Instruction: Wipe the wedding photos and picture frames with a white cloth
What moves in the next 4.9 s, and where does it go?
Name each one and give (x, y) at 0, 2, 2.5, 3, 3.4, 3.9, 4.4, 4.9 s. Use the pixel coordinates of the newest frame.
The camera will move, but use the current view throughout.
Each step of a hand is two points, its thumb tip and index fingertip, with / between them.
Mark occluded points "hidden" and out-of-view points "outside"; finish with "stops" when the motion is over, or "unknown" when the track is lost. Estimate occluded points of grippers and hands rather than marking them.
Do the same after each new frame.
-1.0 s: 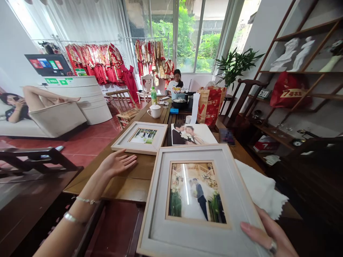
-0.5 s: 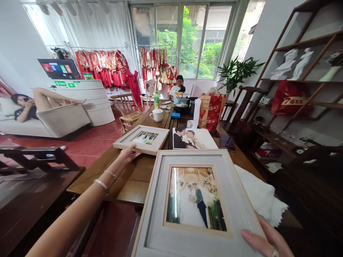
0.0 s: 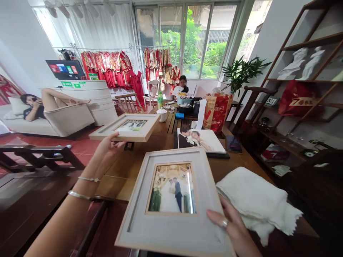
framed indoor wedding photo: (171, 189) (152, 139) stops
framed garden wedding photo: (130, 126) (173, 156) (186, 191) (190, 203) (187, 196) (189, 194) (204, 191) (207, 190)
white cloth: (256, 201) (256, 201) (256, 201) (256, 201) (255, 201) (262, 200) (278, 207) (252, 198)
left hand: (119, 134)/(119, 132) (162, 185)/(149, 171) unknown
right hand: (211, 205)/(207, 190) (216, 164)/(211, 157) (228, 195)/(223, 181) unknown

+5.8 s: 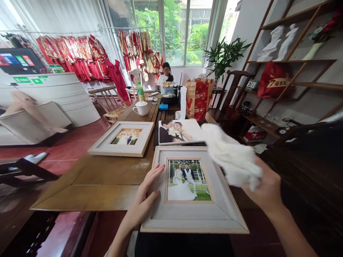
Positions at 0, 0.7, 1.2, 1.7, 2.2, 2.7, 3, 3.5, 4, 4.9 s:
framed garden wedding photo: (188, 181) (188, 181) (189, 178) (189, 180) (190, 179) (190, 176) (190, 173) stops
white cloth: (232, 157) (207, 204) (204, 164) (208, 162) (211, 159) (226, 195) (218, 173) (208, 195) (198, 182) (190, 204)
left hand: (159, 188)/(165, 168) (160, 187)/(165, 169) (159, 185)/(165, 166) (159, 185)/(167, 166) (159, 184)/(170, 164) (161, 180)/(173, 166) (161, 179)/(172, 169) (163, 177)/(171, 166) (162, 174)/(167, 158) (160, 169)/(164, 156)
right hand: (234, 170)/(235, 153) (223, 211)/(201, 192) (207, 173)/(196, 162) unknown

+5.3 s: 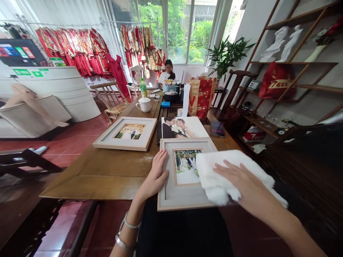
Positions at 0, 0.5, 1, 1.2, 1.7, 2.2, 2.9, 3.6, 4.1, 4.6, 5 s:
white cloth: (232, 176) (181, 144) (206, 200) (223, 169) (198, 185) (215, 148) (222, 165) (232, 188) (200, 159) (224, 167) (189, 164)
right hand: (238, 192)/(212, 171) (184, 157)/(169, 148) (214, 214)/(187, 197) (224, 183)/(202, 168) (207, 205)/(181, 184) (213, 158)/(203, 145) (229, 177)/(208, 160) (241, 198)/(220, 179) (208, 170)/(188, 159) (231, 179)/(208, 164) (194, 179)/(175, 166)

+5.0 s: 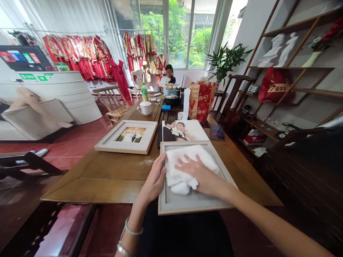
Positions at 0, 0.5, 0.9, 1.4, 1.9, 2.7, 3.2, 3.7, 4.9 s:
white cloth: (190, 167) (194, 160) (191, 174) (228, 197) (217, 160) (191, 188) (212, 155) (223, 201) hidden
right hand: (195, 182)/(176, 169) (197, 171)/(180, 159) (191, 189)/(173, 175) (228, 203)/(209, 198) (224, 174)/(205, 159) (196, 208)/(173, 192) (221, 167)/(202, 154) (231, 206)/(207, 199) unknown

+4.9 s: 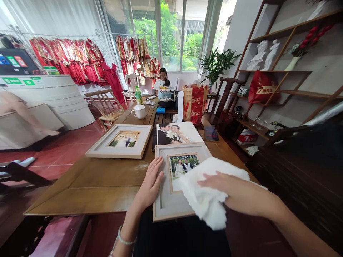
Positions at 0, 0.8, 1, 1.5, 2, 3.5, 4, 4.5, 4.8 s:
white cloth: hidden (225, 193) (214, 161) (226, 182) (206, 153) (221, 205) (183, 175) (188, 168) (174, 150)
left hand: (162, 172)/(165, 159) (163, 174)/(166, 159) (162, 175)/(167, 160) (162, 175)/(168, 161) (162, 175)/(168, 162) (162, 175)/(167, 160) (162, 172)/(164, 157) (163, 172)/(164, 157) (161, 171)/(157, 154)

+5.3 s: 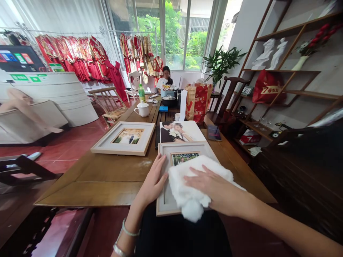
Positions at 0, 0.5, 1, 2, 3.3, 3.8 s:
white cloth: (199, 183) (179, 150) (217, 172) (222, 203) (191, 154) (201, 198)
right hand: (204, 202)/(180, 193) (186, 161)/(168, 154) (232, 186)/(204, 171) (234, 206)/(207, 195) (196, 166)/(176, 155) (211, 210)/(181, 201)

